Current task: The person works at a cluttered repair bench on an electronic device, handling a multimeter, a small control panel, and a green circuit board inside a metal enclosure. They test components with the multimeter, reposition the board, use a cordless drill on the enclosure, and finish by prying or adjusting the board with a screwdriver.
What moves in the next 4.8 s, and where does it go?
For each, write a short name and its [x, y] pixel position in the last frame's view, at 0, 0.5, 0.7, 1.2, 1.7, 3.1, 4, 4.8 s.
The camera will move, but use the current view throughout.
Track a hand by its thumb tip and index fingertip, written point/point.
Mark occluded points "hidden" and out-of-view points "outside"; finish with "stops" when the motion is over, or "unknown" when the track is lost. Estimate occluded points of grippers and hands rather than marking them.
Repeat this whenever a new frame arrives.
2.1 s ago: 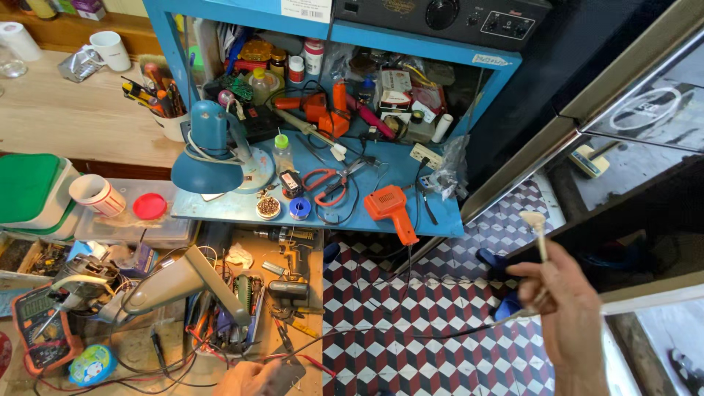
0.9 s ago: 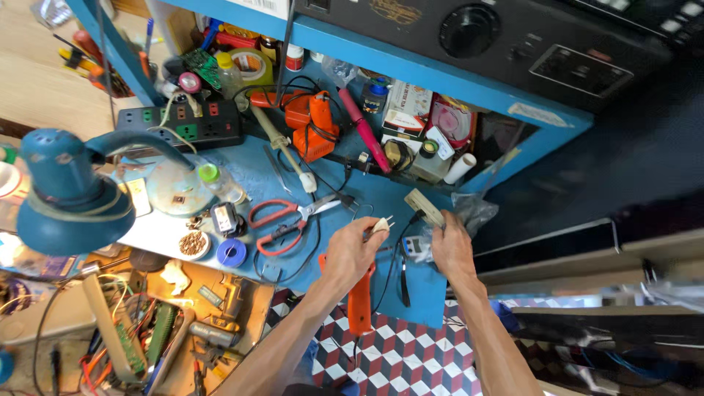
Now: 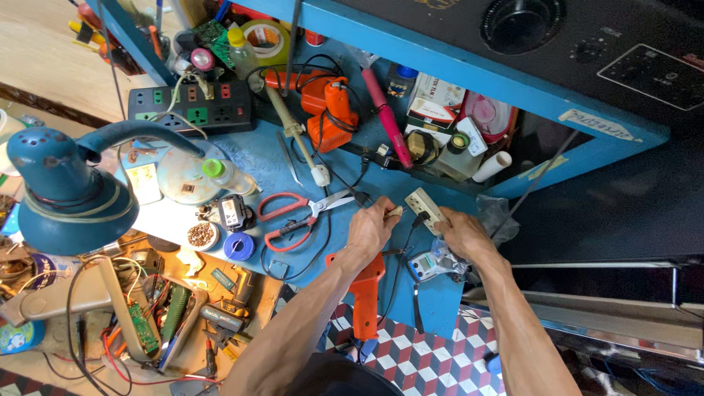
white power plug with cord: [395, 212] [407, 205] [411, 203] [414, 203] [396, 205] hidden hidden hidden
beige remote control: [143, 184] [143, 184] [143, 184] [143, 184] [143, 184] [143, 184] [137, 173] [98, 243]
left hand: [400, 214]/[393, 208] [409, 206]/[404, 197] [413, 209]/[408, 197] [415, 205]/[413, 195] [387, 201]/[378, 179] outside outside outside
right hand: [436, 223]/[438, 210] [440, 222]/[441, 208] [441, 226]/[443, 218] [434, 225]/[442, 208] [419, 219]/[421, 207] [93, 321]/[117, 291] [130, 180]/[142, 179] [82, 248]/[109, 231]

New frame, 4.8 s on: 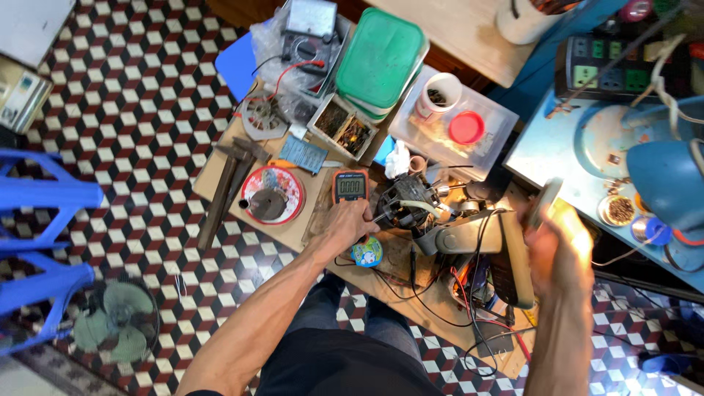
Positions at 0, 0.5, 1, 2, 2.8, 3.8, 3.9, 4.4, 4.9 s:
beige remote control: [543, 205] [444, 350] [434, 351] [434, 355] [425, 345] [422, 340] stops
left hand: [379, 228]/[367, 219] [383, 237]/[369, 224] [345, 251]/[335, 230] [375, 303]/[380, 294] [368, 315]/[371, 306] [366, 312]/[369, 305] [366, 312]/[368, 304] stops
right hand: [546, 209]/[549, 194] [451, 345]/[437, 332] [440, 340]/[430, 332] [446, 342]/[439, 332] [433, 332]/[425, 323] [429, 327]/[420, 319] stops

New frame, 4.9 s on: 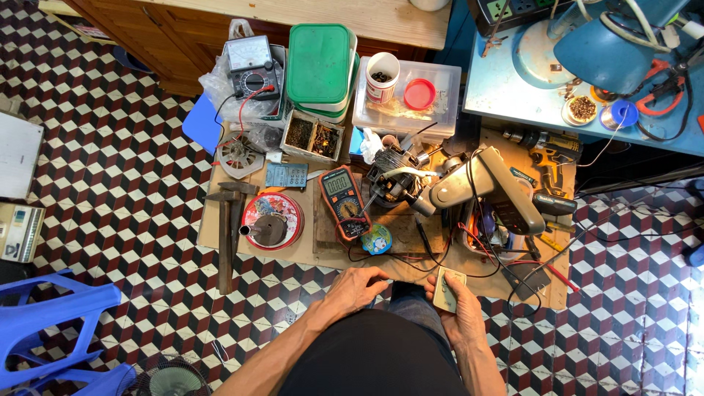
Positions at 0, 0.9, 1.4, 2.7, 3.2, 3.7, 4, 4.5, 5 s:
beige remote control: [449, 289] [450, 290] [420, 295] [433, 278] [433, 273] [438, 306] [463, 321] [481, 314] [477, 313]
left hand: [385, 284]/[385, 277] [385, 286]/[384, 278] [369, 269]/[370, 264] [346, 232]/[348, 226] [344, 245]/[345, 240] [353, 231]/[347, 219] [408, 191]/[375, 151] [414, 192]/[380, 155] [415, 190]/[382, 152]
right hand: [450, 275]/[440, 273] [451, 276]/[441, 274] [414, 280]/[408, 281] [428, 267]/[425, 266] [451, 258]/[430, 256] [454, 292]/[436, 288] [482, 307]/[462, 299] [500, 303]/[479, 294] [497, 301]/[476, 294]

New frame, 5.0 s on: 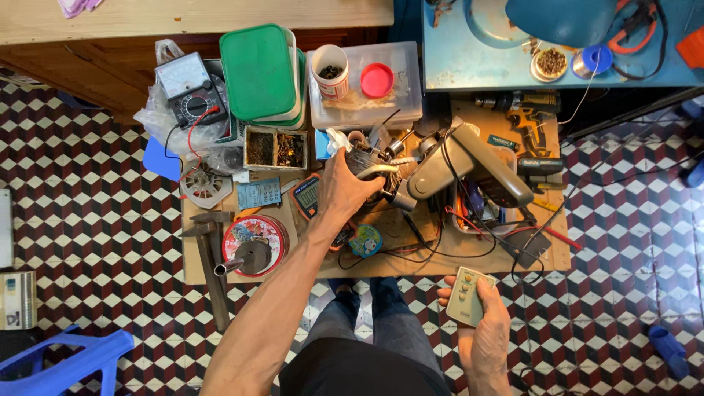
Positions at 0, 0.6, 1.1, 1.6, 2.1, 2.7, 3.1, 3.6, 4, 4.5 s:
beige remote control: [470, 296] [438, 298] [421, 297] [438, 295] stops
left hand: [383, 180]/[341, 147] [383, 179]/[345, 148] [385, 176]/[348, 153] [384, 175]/[354, 142] [386, 175]/[354, 141] [388, 175]/[352, 140] [387, 174]/[349, 143] [388, 177]/[354, 141] [389, 174]/[353, 138] [396, 174]/[356, 135]
right hand: [487, 280]/[466, 275] [450, 280]/[430, 277] [432, 280]/[414, 278] [449, 280]/[431, 277] [447, 282]/[429, 278] [450, 284]/[431, 280] [449, 283]/[430, 279] [449, 283]/[430, 279] [449, 280]/[429, 277] [450, 278]/[430, 274]

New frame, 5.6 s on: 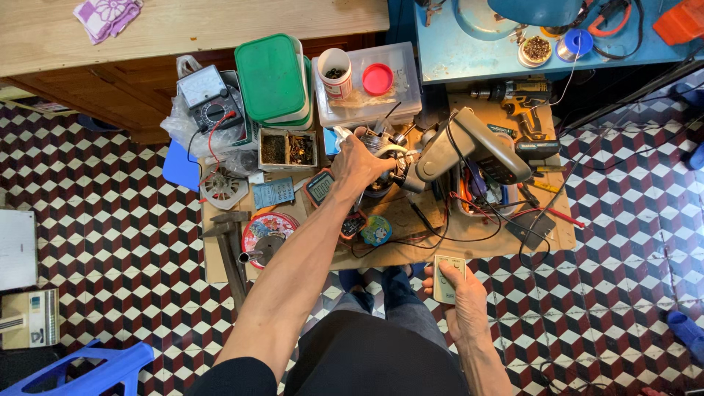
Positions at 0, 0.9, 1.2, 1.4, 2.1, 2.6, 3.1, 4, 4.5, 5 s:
white power plug with cord: hidden outside outside outside outside outside outside outside outside [561, 80]
beige remote control: [449, 279] [447, 283] [454, 293] [459, 306] [568, 283] [648, 178] outside [598, 1] [598, 1] outside
fan motor with beige neck and base: [442, 152] [443, 149] [444, 151] [444, 150] [444, 151] [438, 134] stops
left hand: [395, 164]/[361, 131] [401, 161]/[361, 128] [403, 161]/[362, 129] [400, 162]/[359, 132] [404, 155]/[366, 130] [597, 204]/[583, 194] [581, 136]/[568, 127] outside outside [583, 80]/[576, 85]
right hand: [445, 265]/[437, 263] [444, 268]/[436, 268] [456, 278]/[447, 277] [462, 295]/[454, 290] [594, 279]/[575, 266] [687, 182]/[662, 175] outside outside outside outside

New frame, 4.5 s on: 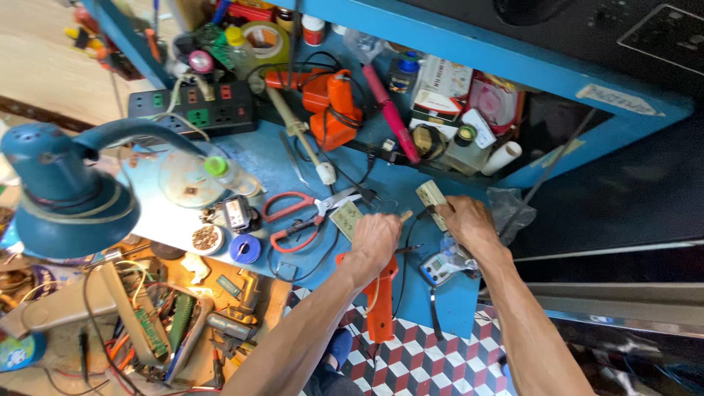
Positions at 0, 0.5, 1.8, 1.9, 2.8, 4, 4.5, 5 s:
white power plug with cord: [405, 217] [249, 290] hidden hidden hidden hidden hidden hidden
small cream power strip: [435, 205] [413, 212] [413, 212] [413, 212] [413, 212] [413, 212] [413, 212] hidden
beige remote control: [348, 220] [349, 211] [18, 339] [20, 323] [127, 194] stops
fan motor with beige neck and base: [64, 304] [64, 304] [64, 304] [64, 304] [64, 304] [87, 311] [92, 311] [80, 310]
left hand: [393, 230]/[394, 232] [270, 299]/[275, 298] outside/[11, 340] outside/[15, 327] [100, 268]/[118, 246] [23, 318]/[18, 252] [29, 313]/[28, 256] [20, 313]/[13, 254]
right hand: [439, 208]/[442, 205] [346, 214]/[367, 196] [149, 363]/[180, 328] [163, 374]/[191, 342] outside [136, 327]/[194, 292] [144, 332]/[191, 305] [144, 329]/[192, 304]

